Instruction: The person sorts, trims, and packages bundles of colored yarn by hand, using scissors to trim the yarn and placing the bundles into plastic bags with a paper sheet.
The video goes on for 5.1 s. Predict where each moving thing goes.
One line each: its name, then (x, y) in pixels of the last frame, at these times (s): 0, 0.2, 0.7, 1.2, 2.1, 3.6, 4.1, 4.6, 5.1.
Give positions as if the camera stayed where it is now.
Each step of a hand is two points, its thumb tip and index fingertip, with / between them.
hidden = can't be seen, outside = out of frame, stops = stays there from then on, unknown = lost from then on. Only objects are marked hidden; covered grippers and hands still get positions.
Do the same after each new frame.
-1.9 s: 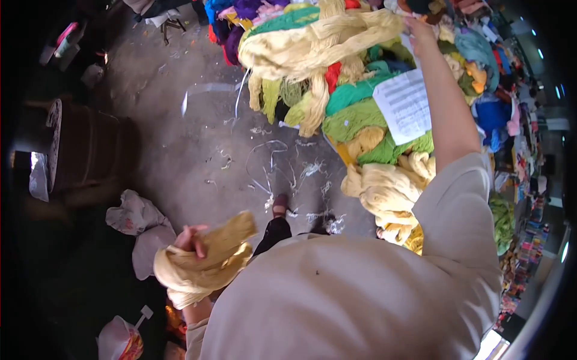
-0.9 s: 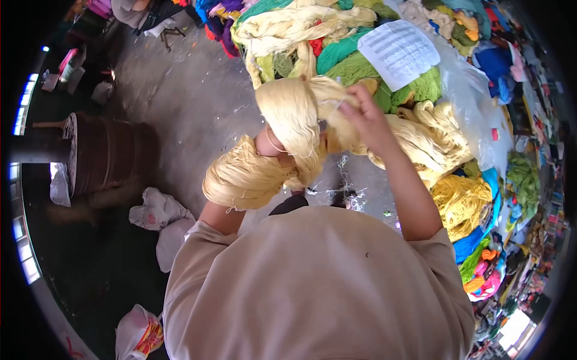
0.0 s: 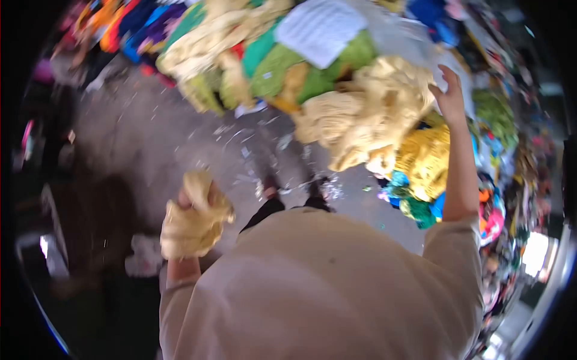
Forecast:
cream yarn skein: (192, 220) (177, 211) (184, 177) (164, 191) (525, 78) (399, 39) stops
cream yarn skein: (365, 112) (365, 112) (365, 112) (365, 112) (365, 112) (365, 112) (365, 112) (383, 103) (251, 162)
clear plastic bag: (410, 36) (410, 36) (410, 36) (410, 36) (440, 42) (432, 14) (431, 27) (408, 9) (408, 9)
left hand: (201, 194)/(210, 190) (170, 163)/(184, 159) (161, 146)/(166, 132) (250, 177)/(235, 115) (473, 4)/outside outside outside (414, 95)/(415, 94) (472, 103)/(425, 32)
right hand: (432, 84)/(441, 66) (314, 150)/(311, 110) (195, 178)/(199, 126) (143, 161)/(157, 52) unknown

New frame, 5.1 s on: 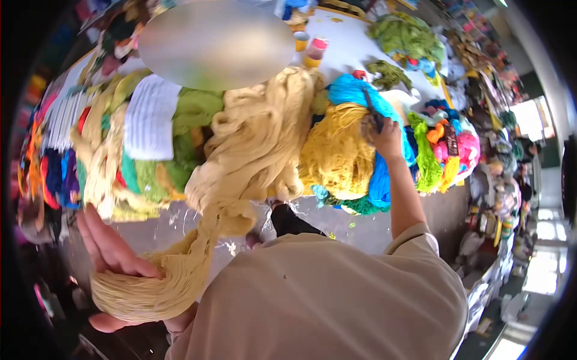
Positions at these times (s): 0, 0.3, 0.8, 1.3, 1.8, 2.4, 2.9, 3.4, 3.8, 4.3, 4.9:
cream yarn skein: (158, 288) (177, 236) (166, 224) (162, 230) (169, 235) (160, 247) (151, 247) (153, 244) (155, 243) (162, 251) (149, 292)
large scissors: (374, 115) (385, 111) (206, 290) (188, 296) (160, 301) (196, 260) (198, 311) (196, 305) (198, 303) (177, 310) (251, 238)
left hand: (102, 320)/(87, 206) (102, 305)/(109, 258) (105, 310)/(103, 285) (108, 320)/(105, 302) (154, 344)/(116, 320) (117, 356)/(98, 334) (115, 331)/(101, 319) (118, 332)/(106, 321) (117, 329)/(105, 320) (119, 335)/(109, 319) (109, 347)/(96, 329)
right hand: (371, 124)/(380, 117) (378, 116)/(394, 106) (208, 325)/(193, 310) (197, 328)/(183, 321) (174, 343)/(141, 318) (198, 292)/(168, 277) (200, 337)/(188, 331) (203, 335)/(187, 326) (207, 334)/(188, 324) (180, 338)/(160, 335) (239, 245)/(233, 246)

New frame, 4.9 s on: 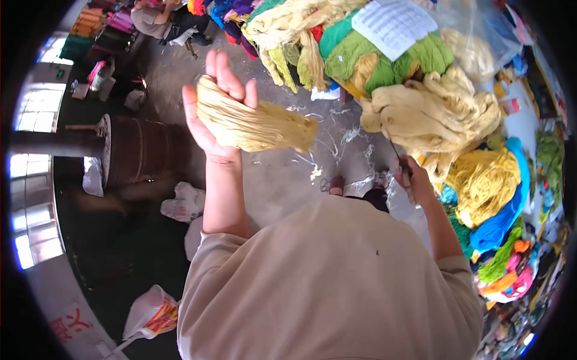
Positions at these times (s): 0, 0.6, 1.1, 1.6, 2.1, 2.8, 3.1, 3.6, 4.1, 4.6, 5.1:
cream yarn skein: (248, 124) (205, 132) (210, 162) (204, 163) (196, 184) (202, 198) (219, 176) (209, 178) (221, 154) (243, 154) (243, 158)
large scissors: (404, 169) (300, 132) (295, 139) (297, 139) (278, 154) (326, 150) (332, 133) (326, 157) (304, 188) (297, 166) (411, 162)
thin white tie string: hidden hidden hidden hidden hidden hidden hidden (208, 180) (238, 155) (259, 157) (318, 159)
left hand: (184, 90)/(212, 52) (124, 68)/(143, 25) (115, 84)/(140, 30) (107, 108)/(123, 54) (104, 125)/(112, 78) (85, 162)/(85, 124) (258, 197)/(252, 108) (149, 208)/(171, 123) (166, 145)/(209, 97) (188, 135)/(250, 96) (184, 130)/(239, 92)
right hand: (404, 161)/(396, 158) (289, 148)/(290, 125) (291, 159)/(288, 139) (289, 159)/(288, 139) (277, 176)/(274, 160) (330, 156)/(329, 147) (311, 169)/(314, 124) (309, 176)/(303, 134) (305, 207)/(294, 195) (272, 171)/(264, 142) (386, 193)/(382, 153)

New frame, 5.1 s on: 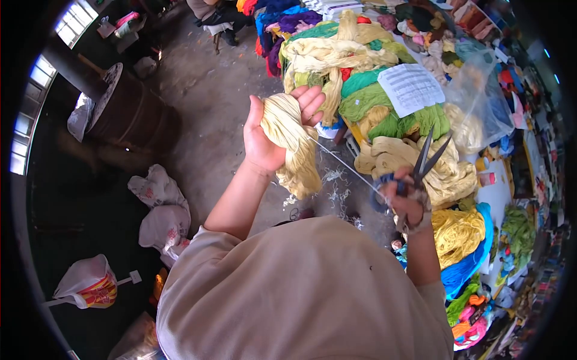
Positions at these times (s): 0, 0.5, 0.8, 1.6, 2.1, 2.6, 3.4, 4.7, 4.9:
cream yarn skein: (290, 139) (295, 130) (308, 130) (311, 134) (304, 123) (306, 120) (318, 138) (329, 127) (307, 121)
large scissors: (415, 182) (450, 199) (456, 191) (382, 165) (374, 155) (355, 173) (356, 170) (348, 172) (369, 197)
thin white tie string: (344, 165) (357, 180) (362, 166) hidden hidden hidden hidden hidden hidden
left hand: (251, 93)/(310, 88) (300, 124)/(314, 107) (312, 137)/(323, 107) (353, 175)/(361, 115) (243, 84)/(292, 61) (279, 83)/(299, 88) (289, 91)/(310, 102) (300, 96)/(341, 95) (269, 84)/(310, 72)
right hand: (393, 201)/(394, 173) (433, 214)/(438, 192) (452, 197)/(457, 175) (355, 178)/(370, 138) (356, 165)/(365, 135) (347, 193)/(341, 175) (349, 186)/(344, 174) (353, 176)/(348, 152) (355, 189)/(357, 174)

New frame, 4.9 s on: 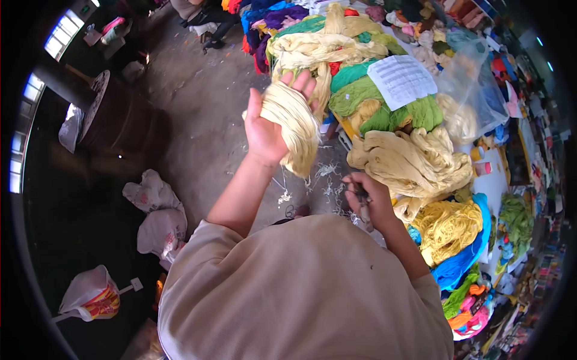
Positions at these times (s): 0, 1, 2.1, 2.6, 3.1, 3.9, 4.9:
cream yarn skein: (293, 124) (322, 136) (268, 124) (287, 126) (308, 123) (316, 134) (316, 98)
large scissors: (362, 198) (379, 156) (333, 179) (366, 132) (368, 126) (357, 129) (330, 143)
left hand: (251, 87)/(294, 72) (367, 173)/(375, 107) (227, 85)/(246, 90) (241, 88)/(275, 83) (275, 92)/(311, 81) (293, 97)/(307, 97) (272, 67)/(290, 74)
right hand: (347, 190)/(348, 175) (343, 173)/(369, 123) (315, 199)/(315, 175) (331, 132)/(351, 108) (348, 126)/(359, 108) (337, 131)/(350, 106) (314, 154)/(314, 134)

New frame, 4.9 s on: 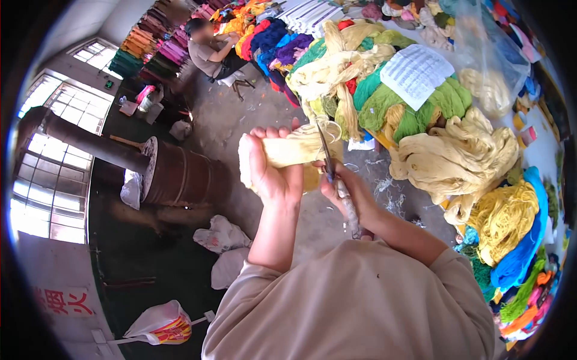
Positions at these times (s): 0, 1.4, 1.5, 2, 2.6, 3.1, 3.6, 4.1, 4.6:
cream yarn skein: (290, 148) (271, 171) (277, 175) (292, 178) (283, 157) (287, 181) (266, 179) (294, 179) (279, 167)
large scissors: (332, 175) (325, 194) (327, 194) (334, 194) (336, 204) (348, 163) (372, 159) (394, 152) (329, 201)
left hand: (246, 138)/(262, 138) (254, 159)/(282, 174) (263, 164)/(288, 181) (274, 161)/(296, 177) (248, 134)/(269, 142) (316, 177)/(320, 181) (293, 164)/(292, 168) (301, 201)/(282, 138) (242, 157)/(272, 129)
right hand: (316, 190)/(318, 170) (323, 207)/(325, 214) (325, 206)/(325, 213) (331, 200)/(332, 210) (348, 180)/(324, 212) (364, 154)/(337, 171) (377, 165)/(359, 160) (376, 192)/(369, 137) (334, 219)/(322, 209)

